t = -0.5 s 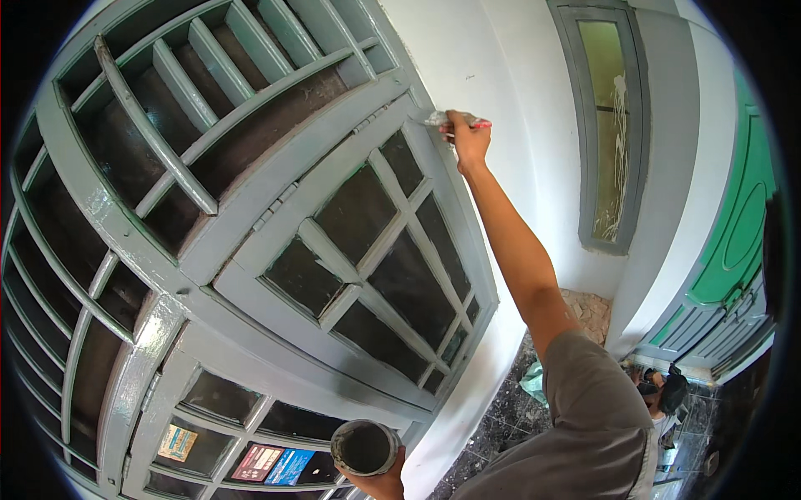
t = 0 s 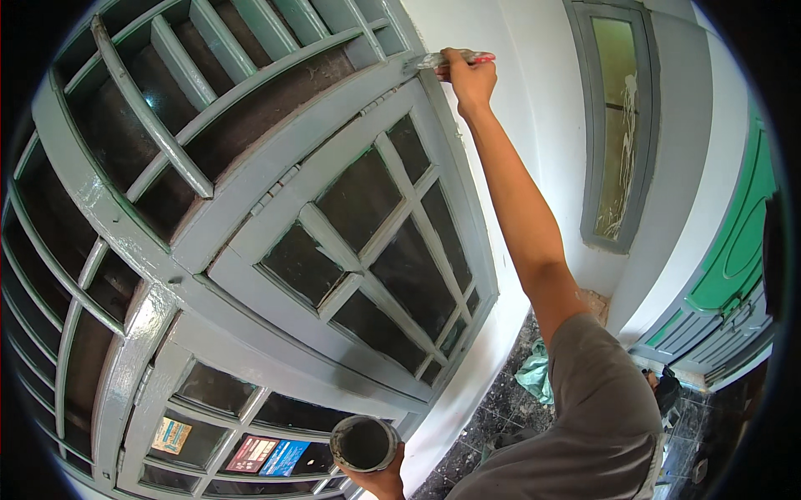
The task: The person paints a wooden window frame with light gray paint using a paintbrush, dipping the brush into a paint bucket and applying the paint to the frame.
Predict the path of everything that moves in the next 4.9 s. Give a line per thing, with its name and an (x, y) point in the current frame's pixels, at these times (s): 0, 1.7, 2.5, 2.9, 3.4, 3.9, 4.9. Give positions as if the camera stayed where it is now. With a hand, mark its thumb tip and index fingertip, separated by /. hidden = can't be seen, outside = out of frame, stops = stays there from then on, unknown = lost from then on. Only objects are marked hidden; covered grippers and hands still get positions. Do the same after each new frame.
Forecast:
paintbrush with pink-tipped handle: (448, 60) (478, 136) (410, 184) (405, 175) (404, 173) (404, 172) (453, 224)
small gray paint bucket: (364, 446) (357, 459) (354, 466) (352, 470) (346, 476) (344, 478) (354, 473)
left hand: (402, 445)/(338, 441) (395, 457)/(335, 453) (392, 462)/(335, 464) (388, 465)/(334, 468) (382, 472)/(326, 475) (381, 474)/(323, 476) (392, 470)/(334, 471)
right hand: (442, 57)/(443, 65) (476, 126)/(477, 133) (407, 186)/(402, 181) (398, 176)/(396, 169) (398, 174)/(395, 168) (398, 175)/(395, 167) (449, 219)/(448, 218)

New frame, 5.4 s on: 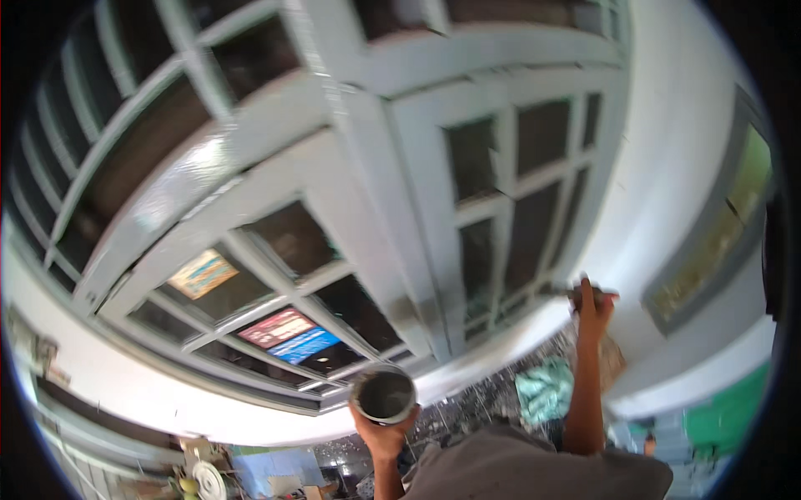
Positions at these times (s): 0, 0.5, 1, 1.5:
paintbrush with pink-tipped handle: (577, 295) (523, 359) hidden hidden
left hand: (418, 407)/(369, 384) (416, 409)/(363, 389) (391, 420)/(335, 402) (392, 435)/(336, 411)
right hand: (585, 280)/(577, 292) (497, 366)/(522, 363) (475, 369)/(481, 366) (432, 399)/(434, 397)

